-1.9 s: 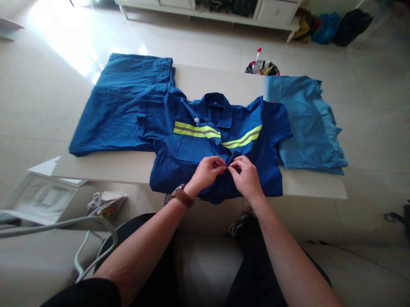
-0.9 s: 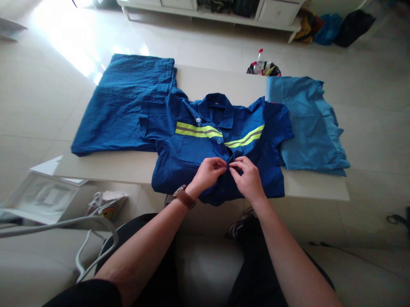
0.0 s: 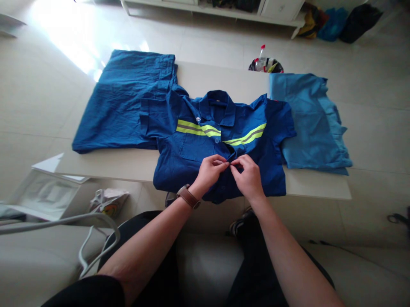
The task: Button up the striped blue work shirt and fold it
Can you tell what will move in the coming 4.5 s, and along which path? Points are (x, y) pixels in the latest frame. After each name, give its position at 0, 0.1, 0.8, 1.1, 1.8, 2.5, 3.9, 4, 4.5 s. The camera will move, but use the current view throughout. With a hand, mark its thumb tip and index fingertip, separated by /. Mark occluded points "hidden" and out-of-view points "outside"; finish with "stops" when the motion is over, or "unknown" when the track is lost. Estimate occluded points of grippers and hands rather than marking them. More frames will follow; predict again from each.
left hand: (231, 164)/(227, 164) (230, 163)/(226, 164) (228, 169)/(228, 167) (225, 170)/(230, 169) (224, 176)/(226, 176) (224, 179)/(227, 179) (218, 157)/(213, 148) (220, 156)/(216, 148) (222, 157)/(223, 155)
right hand: (232, 165)/(231, 167) (232, 165)/(231, 167) (234, 163)/(234, 167) (234, 162)/(233, 164) (241, 162)/(240, 164) (236, 169)/(230, 161) (246, 158)/(246, 145) (244, 158)/(245, 145) (237, 160)/(240, 145)

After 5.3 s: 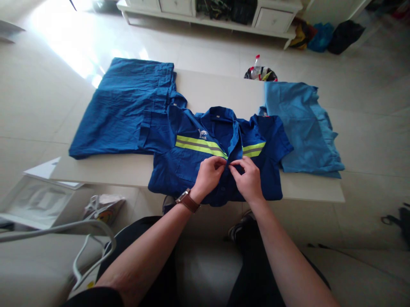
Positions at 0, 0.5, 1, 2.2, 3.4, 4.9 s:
left hand: (224, 166)/(228, 165) (225, 167)/(229, 166) (229, 164)/(227, 165) (226, 166)/(227, 164) (228, 168)/(226, 161) (229, 165)/(222, 158)

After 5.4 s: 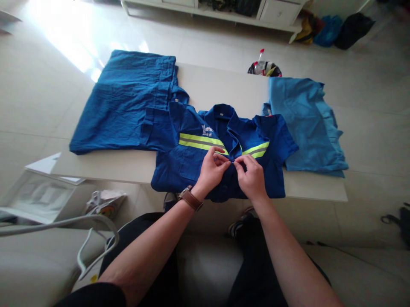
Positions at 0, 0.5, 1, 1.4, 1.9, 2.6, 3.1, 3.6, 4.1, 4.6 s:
dark blue work shirt with yellow stripes: (221, 160) (222, 165) (222, 167) (225, 167) (225, 170) stops
left hand: (231, 162)/(224, 154) (218, 169)/(222, 165) (221, 157)/(221, 151) (227, 152)/(228, 152) (228, 150)/(228, 149) (232, 152)/(234, 151) (231, 152)/(234, 152) (235, 152)/(237, 154) (233, 152)/(235, 153) (234, 157)/(237, 151)
right hand: (236, 162)/(234, 166) (234, 162)/(230, 161) (231, 160)/(230, 159) (242, 152)/(241, 152) (241, 154)/(241, 151) (236, 158)/(234, 151) (240, 153)/(234, 152) (235, 155)/(234, 156) (239, 152)/(238, 155) (240, 152)/(240, 155)

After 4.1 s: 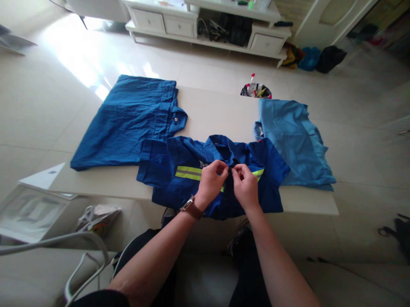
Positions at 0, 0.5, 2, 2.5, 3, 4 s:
dark blue work shirt with yellow stripes: (220, 188) (219, 188) (207, 160) (213, 160) (212, 169) (207, 164)
left hand: (227, 169)/(228, 170) (228, 173)/(231, 168) (76, 58)/(73, 60) (148, 184)/(137, 180) (141, 203)/(134, 207) (221, 179)/(228, 170)
right hand: (232, 169)/(231, 172) (234, 168)/(234, 171) (313, 103)/(312, 106) (265, 189)/(272, 191) unknown

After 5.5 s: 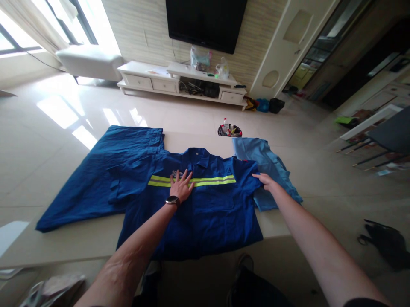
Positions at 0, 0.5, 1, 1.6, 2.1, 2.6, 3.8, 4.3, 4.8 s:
right hand: (253, 171)/(255, 174) (257, 164)/(260, 166) (260, 168)/(261, 170) (241, 175)/(240, 169) (226, 189)/(226, 179) (223, 176)/(223, 169) (232, 251)/(226, 239) outside outside

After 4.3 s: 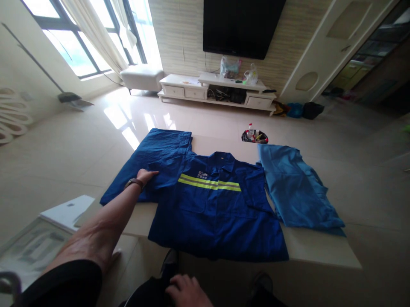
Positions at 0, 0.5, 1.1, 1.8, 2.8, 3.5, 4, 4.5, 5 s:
dark blue work shirt with yellow stripes: (216, 206) (217, 203) (221, 205) (218, 204) (219, 218) (220, 248) (223, 261) (223, 263) (226, 271)
left hand: (159, 173)/(151, 172) (159, 161)/(156, 163) (186, 196)/(186, 184) (172, 189)/(167, 190) (154, 237)/(158, 234) (120, 302)/(124, 279) outside/(149, 292) outside outside
right hand: outside/(168, 294) outside/(168, 298) outside/(169, 306) (196, 261)/(195, 257) (285, 258)/(279, 254) (325, 302)/(324, 299) outside outside outside

